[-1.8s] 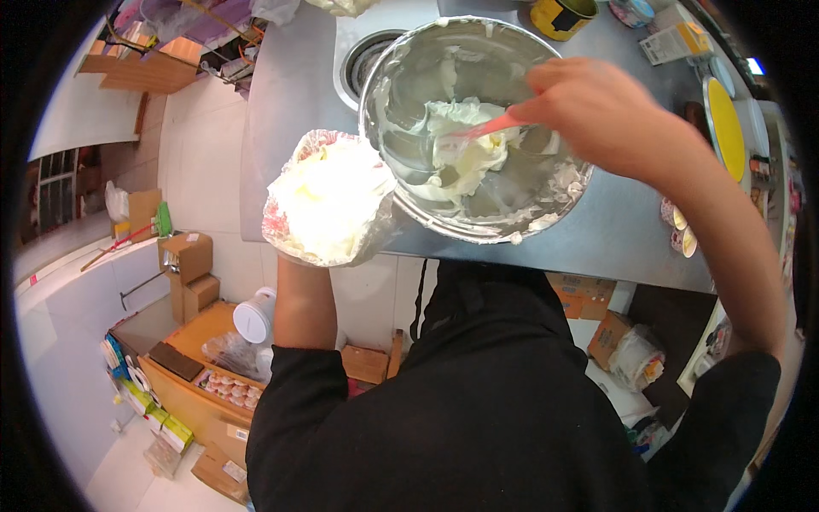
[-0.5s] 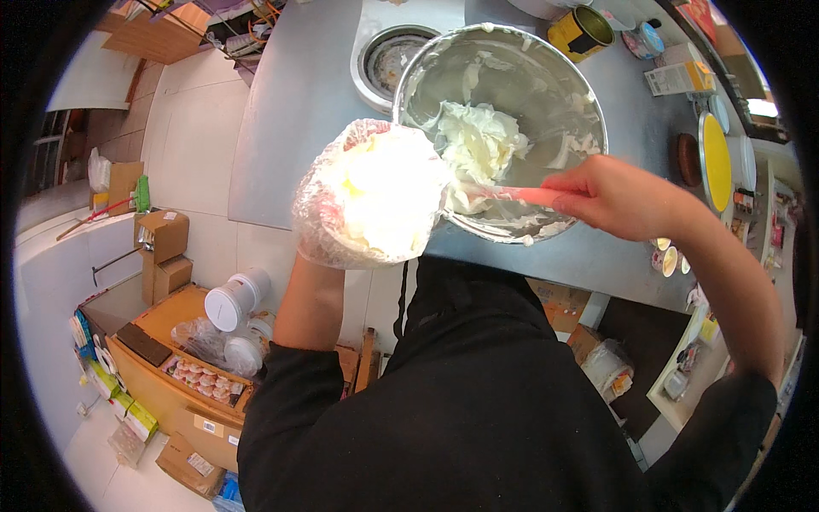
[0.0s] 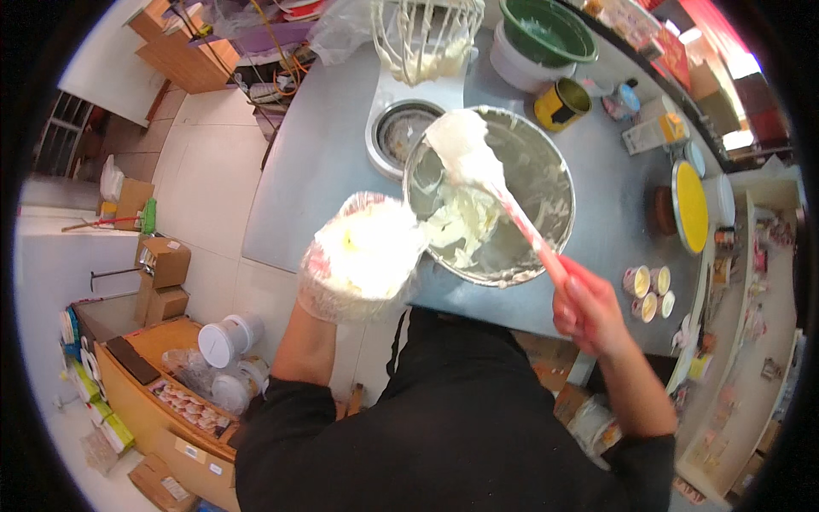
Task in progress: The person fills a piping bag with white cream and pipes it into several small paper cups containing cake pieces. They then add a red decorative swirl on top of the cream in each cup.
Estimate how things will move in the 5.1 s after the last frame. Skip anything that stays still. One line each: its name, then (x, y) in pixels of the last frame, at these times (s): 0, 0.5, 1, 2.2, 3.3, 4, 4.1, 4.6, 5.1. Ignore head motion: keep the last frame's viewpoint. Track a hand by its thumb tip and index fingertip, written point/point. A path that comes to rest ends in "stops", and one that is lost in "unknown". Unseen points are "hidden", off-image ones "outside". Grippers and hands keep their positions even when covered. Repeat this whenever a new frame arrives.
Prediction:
pink spatula: (509, 205) (472, 304) (605, 239) (560, 176) (549, 175) stops
piping bag of white cream: (365, 256) (368, 281) (356, 276) (251, 294) (557, 382) (685, 412) (694, 411) (712, 339) (755, 347)
left hand: (355, 210)/(390, 199) (334, 217)/(371, 192) (304, 220)/(334, 189) (214, 264)/(220, 233) (559, 408)/(573, 291) (668, 426)/(693, 374) (667, 438)/(695, 387) (752, 334)/(702, 321) unknown
right hand: (570, 277)/(549, 256) (592, 339)/(573, 322) (725, 309)/(721, 274) (634, 198)/(622, 177) (623, 389)/(597, 369) (734, 403)/(736, 398) (746, 391)/(745, 389) (754, 324)/(748, 324) (763, 350)/(774, 319)

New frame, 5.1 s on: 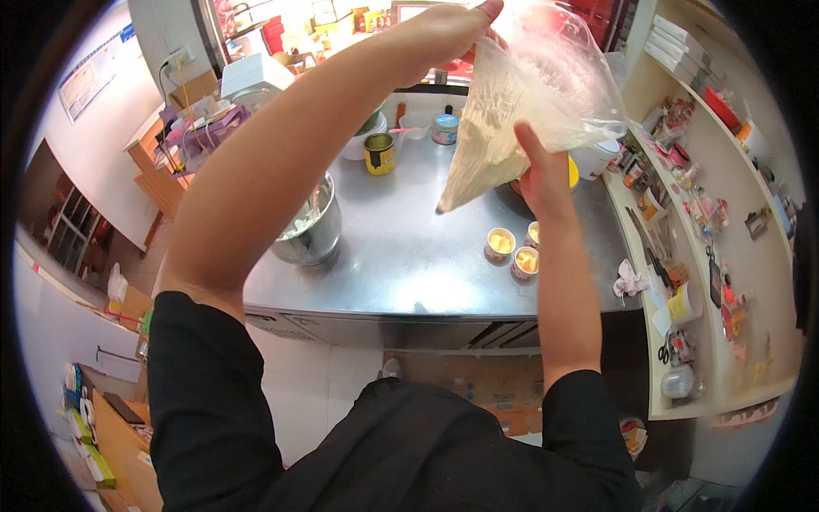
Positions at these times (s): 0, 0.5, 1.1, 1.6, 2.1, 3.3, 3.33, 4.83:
piping bag of white cream: (505, 128) (536, 175) (614, 280) (603, 242) (613, 225) (562, 211) (562, 211) (574, 211)
left hand: (491, 3)/(497, 43) (545, 131)/(540, 131) (674, 247)/(676, 227) (619, 249)/(626, 236) (595, 241)/(599, 248) (538, 221)/(554, 215) (539, 221)/(554, 214) (553, 223)/(569, 215)
right hand: (528, 119)/(533, 98) (562, 123)/(564, 117) (665, 243)/(663, 226) (623, 236)/(629, 228) (661, 210)/(635, 207) (594, 175)/(584, 196) (594, 175)/(584, 195) (601, 168)/(596, 194)

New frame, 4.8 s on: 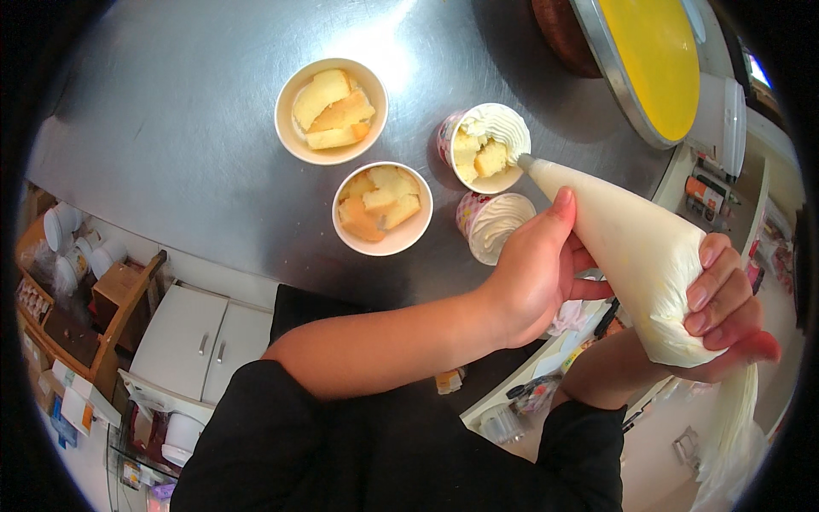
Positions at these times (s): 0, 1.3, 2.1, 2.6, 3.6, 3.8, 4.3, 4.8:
piping bag of white cream: (640, 256) (641, 290) (603, 287) (594, 264) (639, 225) (638, 244) (642, 236) (677, 311)
left hand: (564, 187)/(616, 210) (565, 204)/(619, 244) (530, 220)/(596, 234) (514, 203)/(591, 220) (561, 164)/(629, 193) (566, 186)/(625, 213) (558, 174)/(627, 200) (624, 430)/(633, 400)

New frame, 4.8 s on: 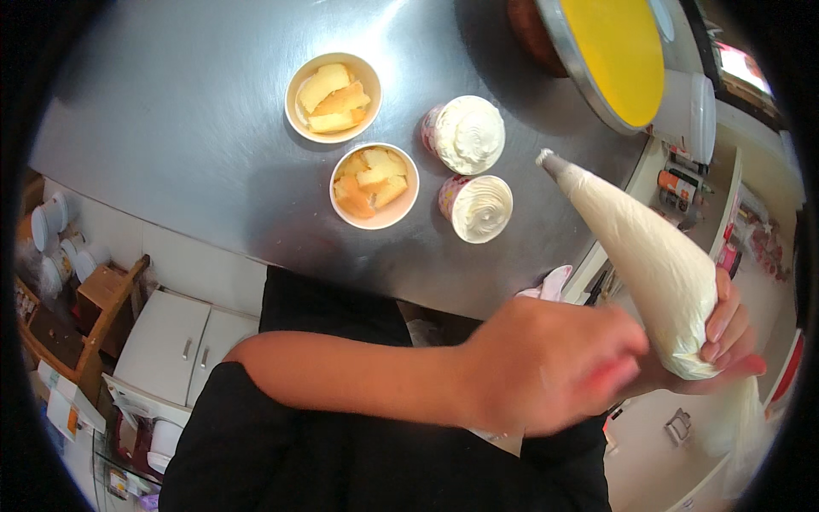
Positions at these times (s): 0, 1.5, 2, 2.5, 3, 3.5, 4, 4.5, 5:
piping bag of white cream: (650, 266) (470, 327) (427, 281) (466, 280) (468, 309) (440, 324) (419, 292) (454, 303) (464, 280)
patterned paper cup with cake: (374, 186) (374, 204) stops
left hand: (619, 366)/(622, 339) (350, 226)/(331, 242) (370, 214)/(405, 276) (415, 211)/(445, 276) (425, 250)/(458, 303) (396, 265)/(438, 317) (377, 230)/(418, 293) (416, 248)/(457, 299) (421, 220)/(462, 286)
right hand: (756, 360)/(714, 368) (588, 433)/(526, 401) (595, 416)/(482, 373) (631, 412)/(528, 376) (624, 417)/(527, 398) (618, 427)/(506, 415) (634, 402)/(500, 392) (649, 400)/(536, 396) (674, 388)/(559, 386)

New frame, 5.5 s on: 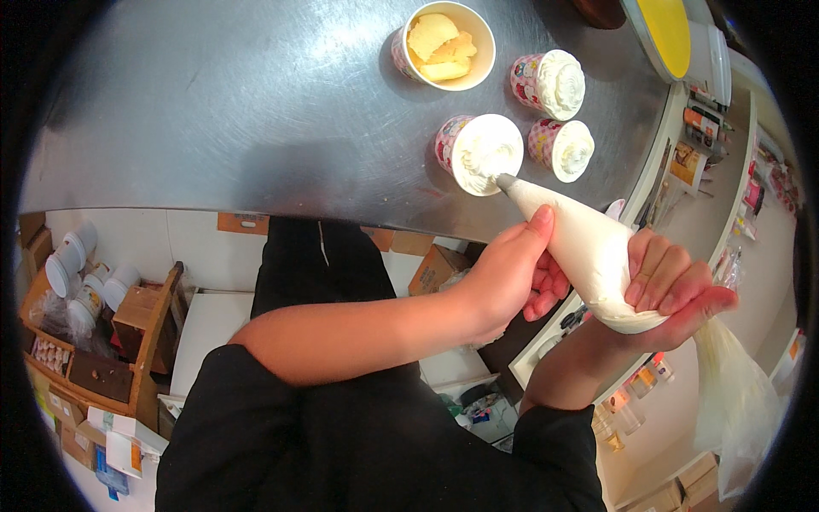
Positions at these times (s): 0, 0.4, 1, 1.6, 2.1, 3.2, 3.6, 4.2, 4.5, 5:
piping bag of white cream: (591, 250) (617, 275) (594, 272) (595, 273) (596, 276) (594, 227) (591, 207) (615, 207) (609, 232) (583, 232)
patterned paper cup with cake: (482, 154) (482, 154) (482, 154) (485, 152) (491, 159) (503, 154) stops
left hand: (543, 204)/(575, 257) (651, 376)/(674, 351) (629, 390)/(630, 379) (459, 183)/(457, 116) (466, 184)/(472, 114) (531, 201)/(560, 240) (533, 178)/(563, 232) (570, 177)/(589, 225) (565, 204)/(580, 250) (531, 208)/(554, 263)
right hand: (734, 301)/(671, 313) (727, 369)/(689, 369) (652, 331)/(638, 302) (655, 316)/(632, 311) (655, 318)/(632, 313) (712, 295)/(640, 276) (725, 275)/(647, 256) (729, 264)/(664, 253) (720, 277)/(654, 275) (716, 288)/(638, 285)

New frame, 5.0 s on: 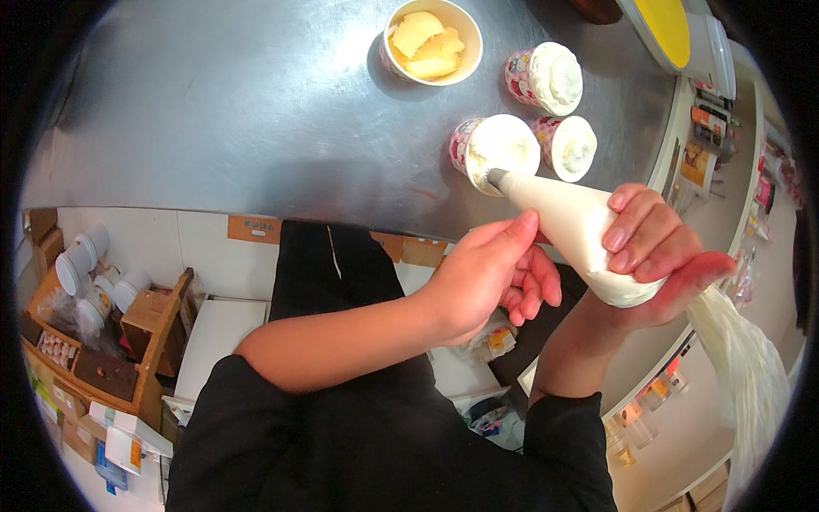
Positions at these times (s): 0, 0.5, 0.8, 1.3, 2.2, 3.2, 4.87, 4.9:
piping bag of white cream: (582, 228) (602, 225) (626, 252) (611, 285) (451, 178) (482, 126) (543, 203) (537, 186)
patterned paper cup with cake: (433, 41) (433, 41) (433, 41) (405, 46) (357, 93) stops
left hand: (526, 205)/(554, 265) (557, 200)/(579, 246) (476, 218)/(483, 183) (402, 88)/outside (364, 129)/(446, 185) (420, 97)/(490, 146) (651, 419)/(675, 381) (651, 423)/(676, 382)
right hand: (732, 284)/(646, 285) (738, 274)/(662, 274) (737, 305)/(688, 310) (684, 324)/(656, 334) (732, 329)/(572, 289) (759, 178)/(611, 182) (709, 308)/(607, 244) (708, 303)/(600, 248)

